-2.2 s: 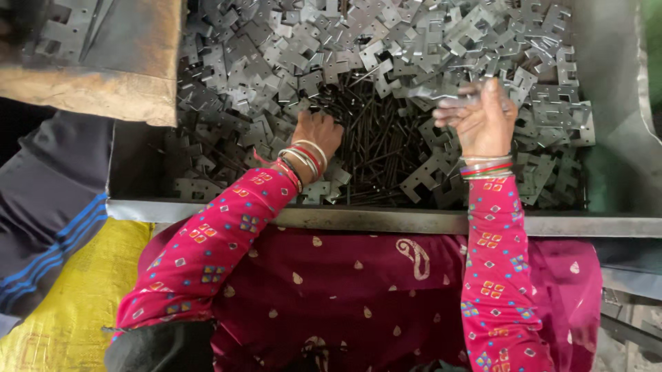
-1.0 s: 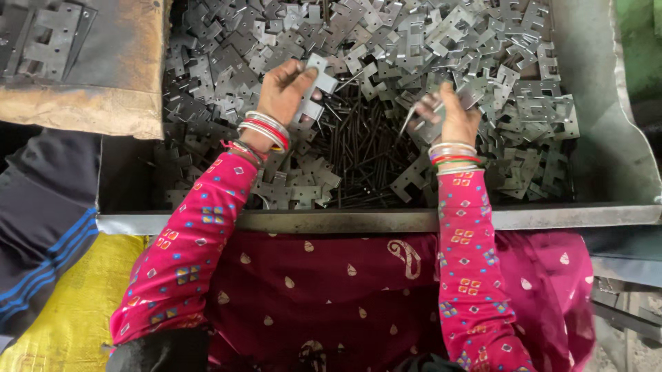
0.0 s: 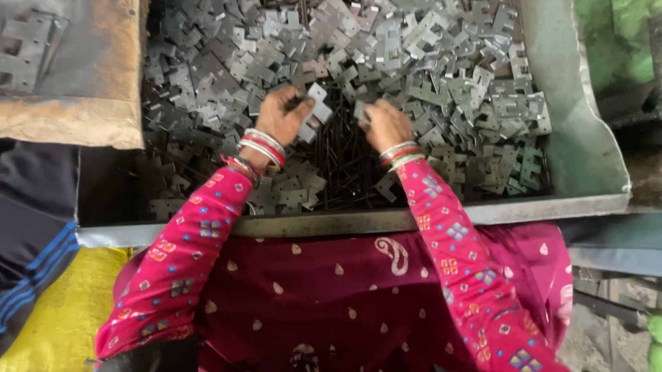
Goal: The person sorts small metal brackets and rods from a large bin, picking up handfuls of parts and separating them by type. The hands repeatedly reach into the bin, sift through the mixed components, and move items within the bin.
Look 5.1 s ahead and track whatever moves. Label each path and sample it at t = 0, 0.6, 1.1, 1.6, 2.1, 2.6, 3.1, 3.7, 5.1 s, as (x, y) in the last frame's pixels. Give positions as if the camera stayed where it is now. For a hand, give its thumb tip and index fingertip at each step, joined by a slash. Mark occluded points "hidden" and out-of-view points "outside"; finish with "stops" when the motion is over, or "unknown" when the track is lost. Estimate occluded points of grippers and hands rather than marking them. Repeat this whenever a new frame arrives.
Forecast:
notched metal hinge plate: (361, 112) (345, 127) hidden hidden hidden hidden hidden hidden hidden
notched metal hinge plate: (313, 112) (338, 132) hidden hidden hidden hidden hidden hidden hidden
notched metal hinge plate: hidden hidden hidden hidden (456, 77) (357, 125) (432, 100) (295, 95) hidden
notched metal hinge plate: hidden hidden hidden hidden hidden (313, 188) (316, 151) (292, 97) hidden
left hand: (312, 102)/(313, 106) (343, 139)/(331, 112) (106, 16)/(107, 15) (159, 18)/(148, 22) (313, 176)/(312, 165) (307, 185)/(303, 160) (317, 130)/(313, 124) (281, 123)/(269, 85) (303, 160)/(296, 143)
right hand: (364, 122)/(369, 111) (353, 107)/(337, 117) (402, 143)/(420, 135) (396, 134)/(410, 132) (466, 96)/(471, 79) (358, 132)/(364, 125) (414, 90)/(410, 93) (347, 130)/(345, 125) (356, 137)/(361, 135)

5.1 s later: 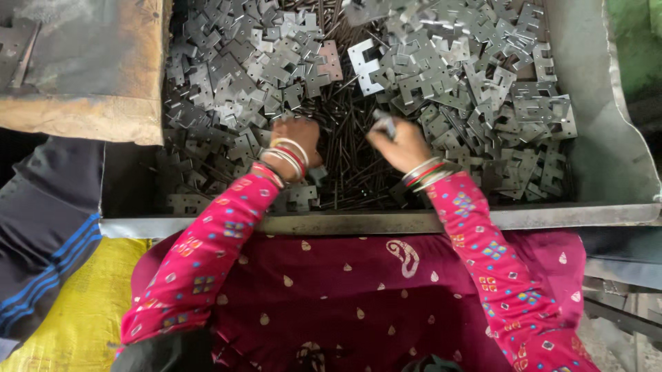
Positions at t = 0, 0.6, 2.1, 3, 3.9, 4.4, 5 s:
notched metal hinge plate: hidden hidden (433, 121) (340, 146) (360, 120) hidden hidden
notched metal hinge plate: hidden hidden hidden (291, 106) (355, 123) hidden hidden
left hand: (314, 156)/(307, 139) (317, 106)/(313, 90) (191, 43)/(166, 36) (279, 94)/(277, 87) (351, 149)/(349, 129) (165, 32)/(163, 32) (230, 46)/(227, 35)
right hand: (369, 134)/(374, 132) (375, 126)/(382, 123) (425, 137)/(440, 128) (337, 158)/(353, 150) (364, 127)/(359, 112) (442, 152)/(457, 141) (425, 142)/(434, 133)

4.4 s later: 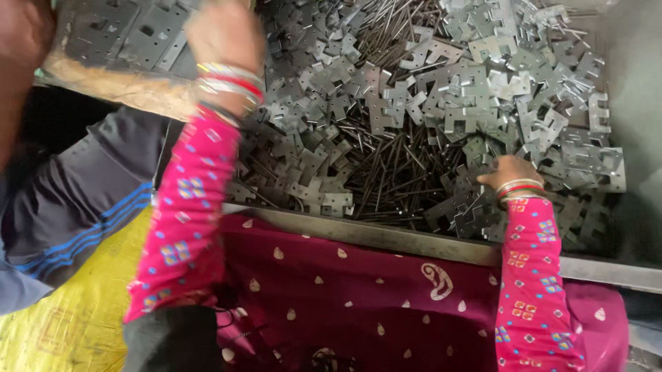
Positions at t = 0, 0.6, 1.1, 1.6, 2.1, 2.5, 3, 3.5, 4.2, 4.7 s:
notched metal hinge plate: hidden (465, 158) (503, 138) (483, 131) (444, 150) (382, 128) (369, 76) hidden hidden hidden
notched metal hinge plate: hidden hidden hidden hidden (356, 141) (378, 131) (365, 79) hidden hidden hidden
notched metal hinge plate: hidden hidden hidden hidden hidden hidden hidden hidden (441, 135) (511, 135)
left hand: (243, 22)/(241, 21) (299, 43)/(299, 33) (325, 146)/(321, 143) (336, 135)/(329, 127) (368, 111)/(365, 118) (368, 148)/(365, 120) (344, 90)/(348, 79) outside (337, 184)/(338, 177) (364, 142)/(361, 135)
right hand: (479, 180)/(496, 171) (465, 166)/(475, 159) (494, 118)/(479, 129) (463, 126)/(462, 129) (430, 140)/(416, 138) (419, 156)/(429, 152) (443, 167)/(457, 163) (450, 167)/(459, 164) (444, 152)/(451, 146) (511, 119)/(494, 119)

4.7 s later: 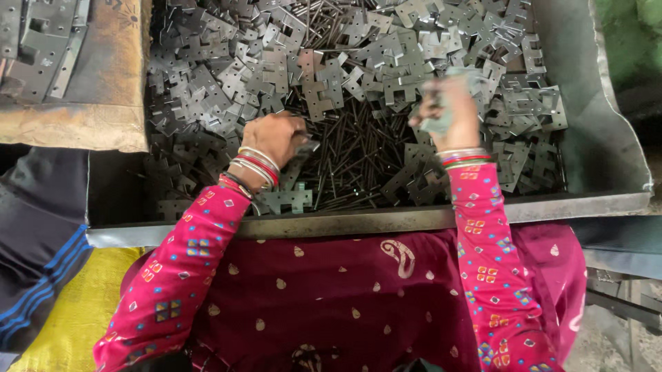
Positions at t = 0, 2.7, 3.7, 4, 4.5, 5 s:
notched metal hinge plate: hidden (430, 135) (383, 128) (435, 128) (336, 127) (274, 32)
notched metal hinge plate: hidden hidden (296, 110) (309, 95) (329, 131) (270, 35)
left hand: (305, 139)/(301, 133) (196, 13)/(183, 10) (272, 66)/(310, 91) (307, 93)/(311, 89) (321, 139)/(324, 131) (246, 71)/(249, 51)
right hand: (442, 87)/(427, 90) (455, 131)/(457, 123) (374, 138)/(379, 135) (433, 107)/(421, 109) (379, 170)/(382, 150) (413, 140)/(419, 134)

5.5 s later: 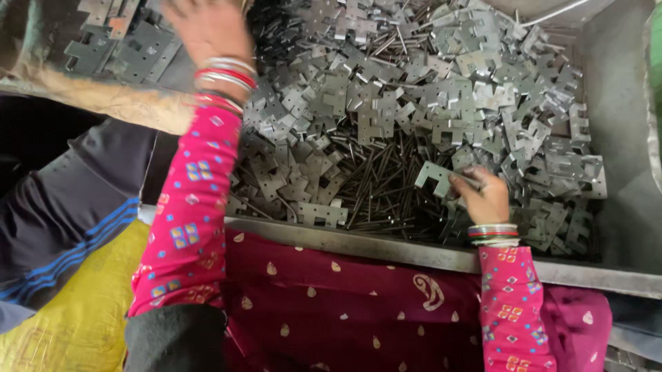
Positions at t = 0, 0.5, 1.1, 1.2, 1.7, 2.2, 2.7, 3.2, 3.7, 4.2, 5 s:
notched metal hinge plate: (441, 181) (537, 168) (410, 176) (408, 178) (491, 162) (395, 140) hidden hidden hidden hidden hidden
notched metal hinge plate: hidden hidden (383, 132) (395, 121) (364, 102) (389, 143) hidden hidden hidden hidden hidden
notched metal hinge plate: hidden hidden hidden hidden hidden hidden (464, 173) (486, 169) (512, 149) (472, 181) (373, 180)
left hand: (228, 6)/outside (368, 136)/(372, 126) (388, 104)/(389, 112) (383, 115)/(377, 90) (362, 99)/(366, 92) (380, 153)/(384, 130) (217, 31)/(217, 30) (285, 82)/(276, 80) (327, 201)/(328, 194) (332, 190)/(332, 176) (352, 131)/(349, 132)
right hand: (454, 177)/(457, 174) (558, 165)/(546, 156) (423, 187)/(417, 171) (422, 187)/(418, 168) (504, 134)/(493, 135) (424, 181)/(435, 165) (481, 184)/(488, 179) (482, 174)/(489, 172) (545, 169)/(554, 163) (496, 175)/(498, 167) (383, 186)/(381, 178)

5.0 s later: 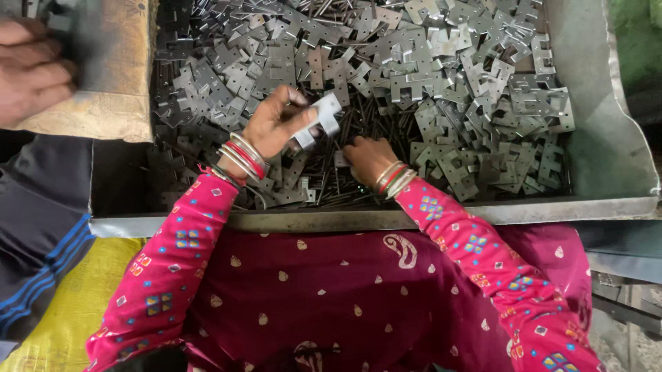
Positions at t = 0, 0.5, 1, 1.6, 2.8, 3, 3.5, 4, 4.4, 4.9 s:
notched metal hinge plate: (342, 158) (426, 132) (350, 127) (268, 40) hidden hidden hidden hidden hidden hidden
notched metal hinge plate: (316, 121) (313, 109) (343, 129) (264, 43) hidden hidden hidden hidden hidden hidden
notched metal hinge plate: hidden hidden hidden hidden (412, 140) (386, 160) (468, 117) (401, 116) (337, 143) (385, 132)
notched metal hinge plate: hidden hidden hidden hidden hidden hidden (313, 121) (302, 114) (305, 118) (360, 138)
left hand: (306, 111)/(304, 112) (312, 106)/(312, 103) (338, 146)/(337, 126) (232, 77)/(238, 66) (283, 138)/(281, 138) (296, 137)/(295, 137) (306, 111)/(303, 105) (310, 96)/(308, 97) (314, 106)/(311, 109) (370, 152)/(353, 124)
right hand: (354, 163)/(351, 155) (418, 118)/(398, 120) (378, 153)/(383, 140) (425, 170)/(439, 148) (427, 151)/(435, 127) (404, 166)/(417, 153) (483, 127)/(475, 107) (398, 104)/(385, 100) (332, 161)/(337, 148) (389, 127)/(369, 139)

